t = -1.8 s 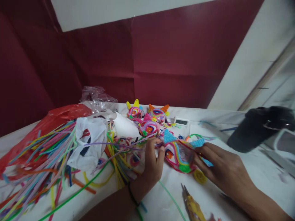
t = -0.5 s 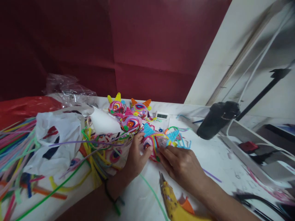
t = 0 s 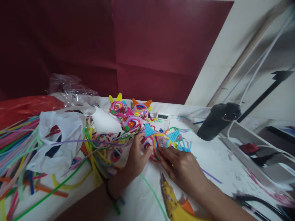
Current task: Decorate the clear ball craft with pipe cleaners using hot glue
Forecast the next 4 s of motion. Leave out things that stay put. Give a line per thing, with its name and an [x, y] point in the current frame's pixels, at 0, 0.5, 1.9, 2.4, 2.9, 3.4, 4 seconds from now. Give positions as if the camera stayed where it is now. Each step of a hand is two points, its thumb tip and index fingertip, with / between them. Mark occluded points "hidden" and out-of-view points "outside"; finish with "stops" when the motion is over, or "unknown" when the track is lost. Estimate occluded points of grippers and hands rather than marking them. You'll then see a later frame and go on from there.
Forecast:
left hand: [149, 146]/[145, 135] [153, 142]/[161, 138] [155, 131]/[158, 134] [155, 132]/[159, 136] [153, 141]/[158, 141] [149, 148]/[156, 142] [146, 150]/[154, 144]
right hand: [161, 155]/[159, 157] [160, 154]/[159, 156] [165, 158]/[158, 156] [166, 159]/[160, 160] [165, 162]/[161, 164] [163, 162]/[156, 160] [163, 163]/[155, 158]

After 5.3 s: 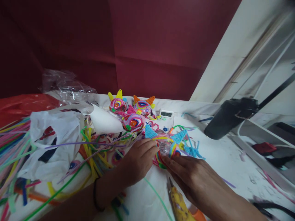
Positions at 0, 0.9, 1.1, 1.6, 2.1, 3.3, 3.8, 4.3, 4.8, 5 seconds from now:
red pipe cleaner: [159, 158] [162, 160] [160, 159] [163, 158] [166, 158] [165, 158] [165, 157] [166, 156] [173, 153] [174, 153]
left hand: [152, 156]/[161, 150] [153, 159]/[161, 153] [152, 157]/[161, 152] [154, 157]/[161, 152] [158, 157]/[160, 152] stops
right hand: [172, 167]/[161, 165] [177, 166]/[159, 167] [173, 163]/[162, 168] [171, 161]/[168, 168] [173, 161]/[170, 166] [174, 153]/[169, 155] [173, 151]/[169, 154] [174, 149]/[172, 150] [186, 148]/[188, 150] [181, 147]/[187, 149]

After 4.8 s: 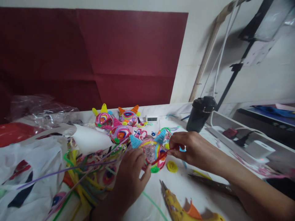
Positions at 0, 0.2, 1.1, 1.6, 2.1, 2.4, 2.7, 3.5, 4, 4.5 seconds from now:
left hand: [146, 163]/[147, 157] [147, 163]/[148, 157] [146, 166]/[148, 158] [147, 166]/[150, 160] [146, 165]/[151, 160] [146, 165]/[153, 160] [146, 165]/[155, 162] [147, 165]/[155, 163] [143, 166]/[149, 160] [147, 164]/[147, 157]
right hand: [169, 150]/[171, 152] [164, 150]/[170, 151] [161, 155]/[163, 159] [159, 153]/[161, 157] [155, 151]/[158, 157] [156, 150]/[159, 155] [157, 149]/[157, 153] [156, 149]/[160, 150] [154, 150]/[160, 150] [154, 152]/[161, 153]

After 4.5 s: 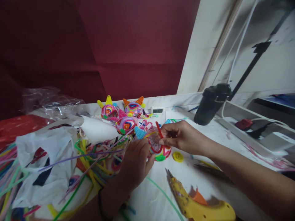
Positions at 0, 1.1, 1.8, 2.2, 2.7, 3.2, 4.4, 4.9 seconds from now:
left hand: [152, 153]/[153, 146] [150, 154]/[153, 148] [151, 153]/[161, 151] [155, 153]/[162, 153] stops
right hand: [161, 142]/[168, 143] [158, 139]/[165, 144] [155, 138]/[166, 141] [158, 139]/[166, 138] [161, 129]/[161, 128] [170, 134]/[162, 134] [168, 135]/[167, 137] [171, 134]/[169, 136]

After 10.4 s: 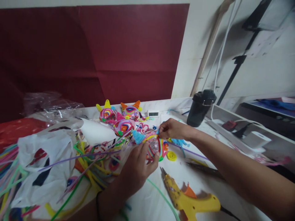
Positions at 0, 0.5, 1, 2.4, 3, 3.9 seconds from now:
clear ball craft with blue horns: [153, 146] [153, 146] [153, 145] [154, 146] [155, 145] [176, 145]
red pipe cleaner: [159, 148] [160, 147] [160, 148] [161, 148] [163, 150] [207, 208]
left hand: [151, 158]/[157, 154] [150, 159]/[156, 154] [150, 160]/[157, 155] [149, 158]/[158, 155] [150, 159]/[157, 151] [201, 161]/[191, 163]
right hand: [161, 137]/[163, 138] [163, 137]/[163, 139] [162, 137]/[164, 138] [164, 136]/[167, 137] [169, 135]/[169, 137] [208, 153]/[213, 162]

